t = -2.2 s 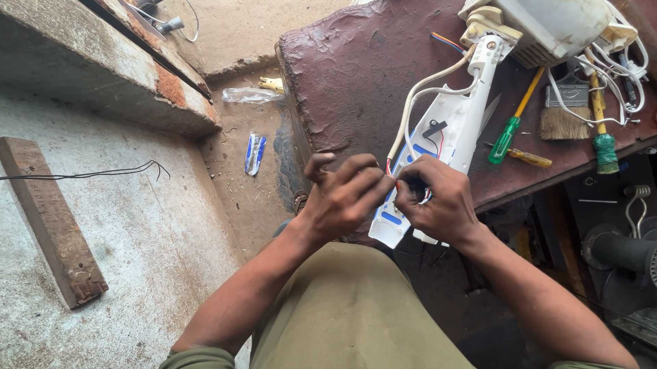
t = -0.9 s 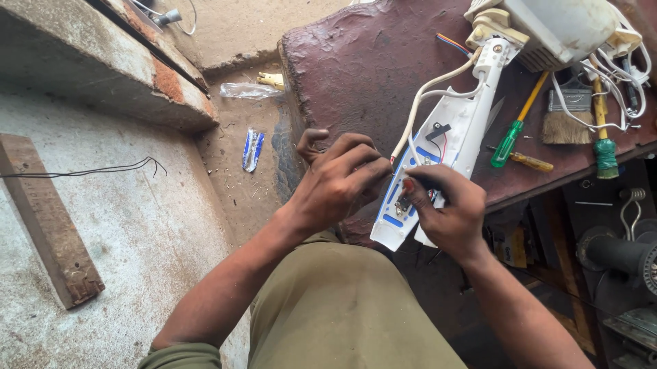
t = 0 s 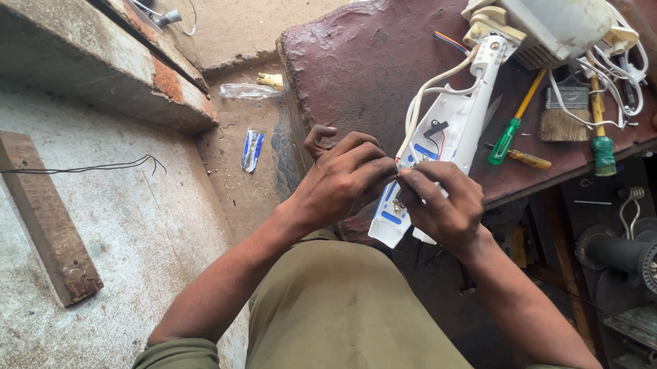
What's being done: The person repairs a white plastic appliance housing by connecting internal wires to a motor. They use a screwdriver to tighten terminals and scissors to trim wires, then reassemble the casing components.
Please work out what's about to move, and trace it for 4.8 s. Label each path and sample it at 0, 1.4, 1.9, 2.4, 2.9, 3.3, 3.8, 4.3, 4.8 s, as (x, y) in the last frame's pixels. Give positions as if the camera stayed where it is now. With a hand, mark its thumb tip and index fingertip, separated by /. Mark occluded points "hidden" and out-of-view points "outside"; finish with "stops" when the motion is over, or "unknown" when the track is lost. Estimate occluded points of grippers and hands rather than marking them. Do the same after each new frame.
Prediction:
white fan motor with stand arm: (491, 54) (491, 54) (510, 24) (485, 24) (486, 39) (491, 46) (485, 52) (491, 54) (488, 60)
cream motor cable with coloured wires: (417, 100) (426, 66) (412, 40) (413, 18) (465, 16) (429, 39) (403, 67) (403, 67) (411, 65)
white switch cable: (431, 91) (431, 91) (431, 91) (431, 91) (431, 91) (431, 91) (408, 155) (450, 95) (422, 100)
left hand: (387, 183)/(392, 169) (403, 158)/(409, 139) (363, 115)/(369, 109) (400, 70)/(397, 61) (469, 28)/(467, 20) (388, 91)/(414, 66) (457, 96)/(458, 87) (446, 100)/(452, 84) (389, 88)/(385, 78)
right hand: (402, 181)/(410, 172) (416, 146)/(420, 138) (440, 22)/(451, 11) (478, 29)/(482, 20) (494, 36)/(505, 20) (466, 99)/(504, 67) (469, 101)/(489, 82) (476, 105)/(492, 86) (479, 107)/(488, 90)

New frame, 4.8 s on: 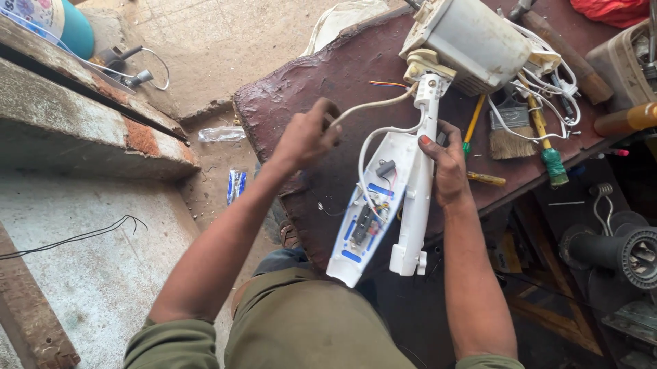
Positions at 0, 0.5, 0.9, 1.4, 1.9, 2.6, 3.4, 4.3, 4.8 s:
white fan motor with stand arm: (430, 92) (438, 96) (437, 95) (431, 79) (435, 79) (439, 74) (432, 69) (426, 57) (426, 57)
white and blue switch panel cover: (371, 207) (371, 207) (371, 207) (371, 207) (371, 207) (371, 207) (371, 207) (343, 190) (339, 177)
cream motor cable with coloured wires: (354, 109) (357, 112) (351, 101) (348, 63) (366, 75) (404, 90) (355, 87) (348, 32) (353, 14)
white switch cable: (370, 138) (370, 138) (370, 138) (370, 138) (370, 138) (370, 138) (383, 126) (356, 126) (373, 75)
left hand: (340, 129)/(336, 118) (297, 155)/(306, 137) (283, 126)/(284, 115) (279, 74)/(286, 69) (335, 107)/(355, 81) (379, 111)/(395, 103) (299, 128)/(302, 132) (312, 75)/(335, 86) (325, 64)/(352, 74)
right hand: (425, 139)/(434, 120) (425, 142)/(435, 121) (427, 141)/(433, 119) (430, 144)/(442, 107) (424, 146)/(443, 114) (415, 138)/(441, 108) (397, 147)/(410, 149) (363, 162)/(374, 167) (341, 113)/(361, 93)

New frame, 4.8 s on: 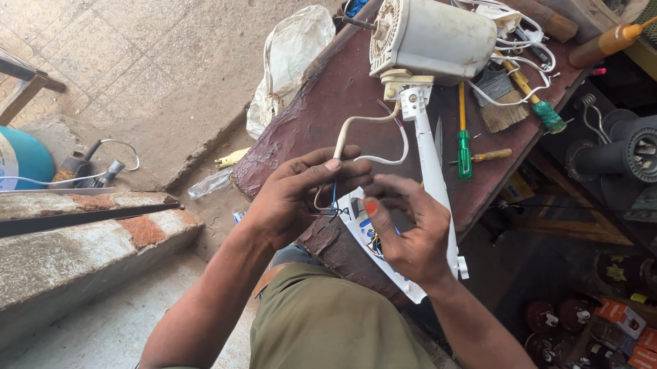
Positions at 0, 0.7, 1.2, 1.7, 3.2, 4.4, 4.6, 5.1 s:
cream motor cable with coloured wires: (349, 122) (352, 137) (377, 136) (381, 129) (383, 138) (378, 135) (379, 134) (385, 132)
left hand: (332, 162)/(354, 150) (370, 174)/(349, 126) (383, 197)/(393, 154) (348, 161)/(372, 118) (346, 119)/(356, 126) (361, 172)/(349, 141) (364, 170)/(354, 141) (371, 170)/(354, 129)
right hand: (369, 204)/(379, 178) (368, 212)/(369, 195) (408, 166)/(404, 164) (395, 157)/(397, 160) (398, 148)/(404, 144) (402, 149)/(411, 143) (403, 150)/(412, 145) (417, 156)/(421, 153)

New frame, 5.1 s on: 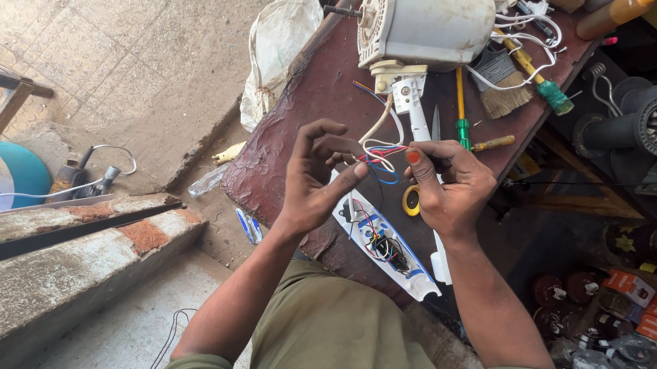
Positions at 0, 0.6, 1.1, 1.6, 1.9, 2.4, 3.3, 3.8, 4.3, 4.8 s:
cream motor cable with coloured wires: (374, 128) (376, 130) (378, 132) (380, 126) (385, 131) (377, 132) (356, 123) (366, 117) (391, 103) (386, 103)
left hand: (363, 170)/(341, 129) (377, 171)/(360, 150) (358, 154)/(360, 133) (362, 174)/(362, 169) (354, 188)/(359, 184) (348, 138)/(354, 122) (382, 166)/(390, 147) (376, 151)/(375, 151) (395, 134)/(394, 127) (377, 127)/(385, 118)
right hand: (410, 151)/(415, 147) (403, 160)/(411, 153) (406, 160)/(414, 155) (413, 158)/(415, 154) (407, 158)/(411, 155) (412, 156)/(418, 153) (402, 155)/(403, 155) (398, 152)/(394, 140) (406, 140)/(406, 128) (403, 134)/(403, 118)

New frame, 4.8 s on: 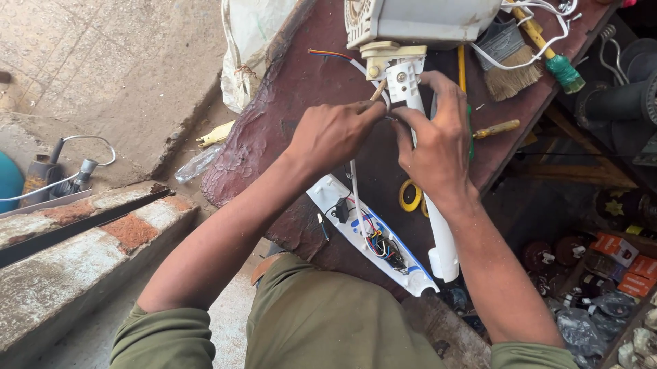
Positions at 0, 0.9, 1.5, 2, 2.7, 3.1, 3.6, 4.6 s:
white fan motor with stand arm: (403, 84) (405, 78) (401, 76) (404, 77) (407, 78) (415, 71) (426, 68) (414, 74)
cream motor cable with coloured wires: (377, 94) (372, 91) (370, 80) (378, 81) (381, 82) (381, 86) (371, 90) (345, 75)
left hand: (367, 123)/(376, 112) (367, 105)/(377, 95) (357, 106)/(368, 90) (387, 89)/(378, 90) (387, 107)/(392, 93) (381, 98)/(394, 86) (376, 101)/(373, 82) (361, 104)/(366, 84)
right hand: (397, 128)/(396, 112) (389, 179)/(393, 165) (390, 177)/(397, 167) (392, 178)/(397, 166) (383, 172)/(397, 150) (407, 115)/(412, 98) (413, 111)/(420, 95) (407, 98)/(414, 105)

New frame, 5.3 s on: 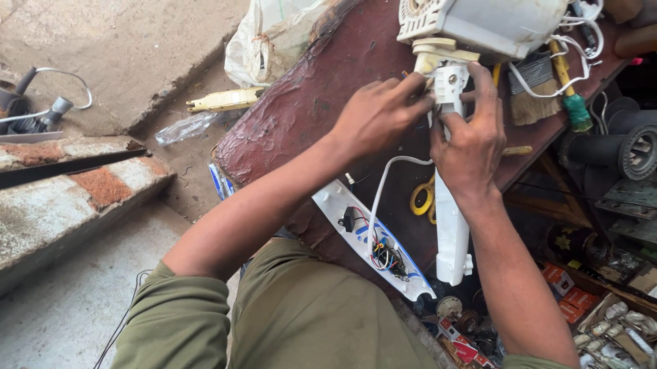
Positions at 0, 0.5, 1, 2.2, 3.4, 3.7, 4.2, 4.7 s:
cream motor cable with coloured wires: (409, 78) (409, 102) (411, 104) (409, 107) (414, 95) (418, 91) (423, 93) hidden
left hand: (412, 114)/(432, 95) (416, 112)/(414, 104) (405, 108)/(415, 108) (421, 109)/(403, 105) (428, 110)/(426, 70) (424, 109)/(442, 87) (420, 112)/(441, 98) (423, 140)/(441, 124)
right hand: (435, 117)/(441, 114) (435, 123)/(443, 119) (437, 124)/(446, 122) (440, 127)/(449, 117) (445, 129)/(450, 121) (445, 129)/(447, 123) (440, 140)/(443, 132) (435, 149)/(444, 137)

